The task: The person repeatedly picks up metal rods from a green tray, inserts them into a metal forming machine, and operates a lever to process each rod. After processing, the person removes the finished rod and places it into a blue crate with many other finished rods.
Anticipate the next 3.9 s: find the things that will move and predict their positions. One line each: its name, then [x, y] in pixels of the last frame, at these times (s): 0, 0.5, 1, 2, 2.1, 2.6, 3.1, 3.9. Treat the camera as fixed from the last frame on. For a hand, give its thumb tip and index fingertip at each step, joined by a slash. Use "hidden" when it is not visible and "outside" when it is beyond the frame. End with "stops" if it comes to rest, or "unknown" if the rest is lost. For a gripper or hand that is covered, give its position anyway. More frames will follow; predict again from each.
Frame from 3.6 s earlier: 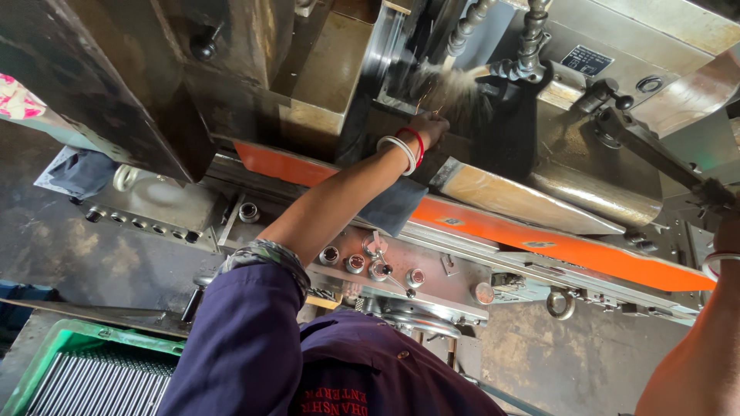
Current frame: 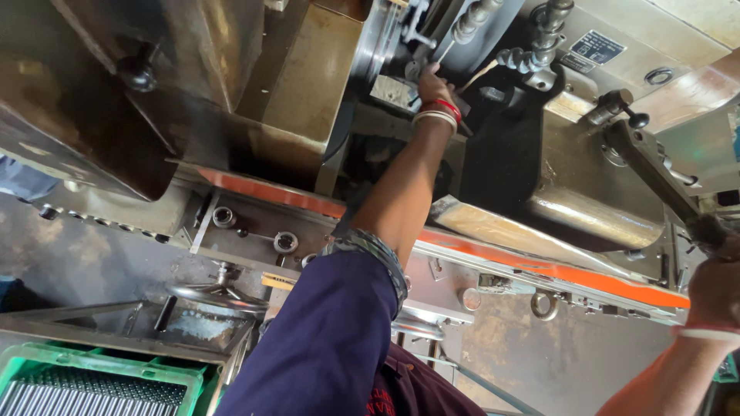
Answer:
shiny steel rod: hidden [413, 86] [443, 84] [379, 116] [276, 146] [73, 288] [53, 404] hidden
left hand: [426, 48]/[439, 56] [434, 72]/[432, 88] [422, 59]/[426, 57] [387, 142]/[372, 110] [297, 162]/[272, 133] [69, 261]/[88, 279] [58, 329]/[74, 339] outside

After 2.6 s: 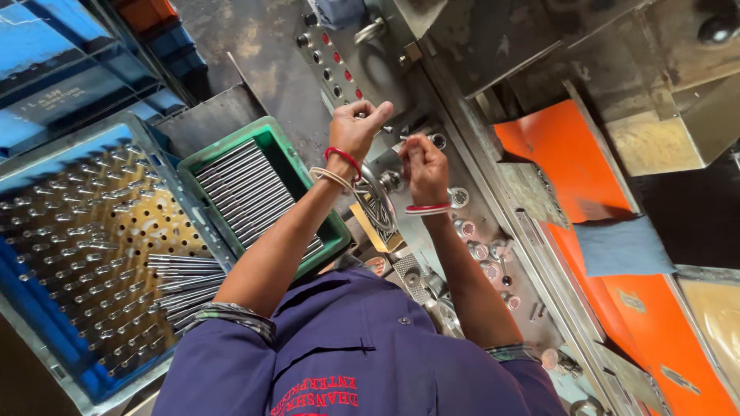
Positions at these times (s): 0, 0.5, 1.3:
shiny steel rod: [370, 121] [304, 182] hidden
left hand: [389, 103]/[379, 123] [343, 139]/[339, 152] [157, 288]/[148, 287]
right hand: [412, 141]/[401, 154] [339, 165]/[354, 168] [216, 290]/[212, 287]

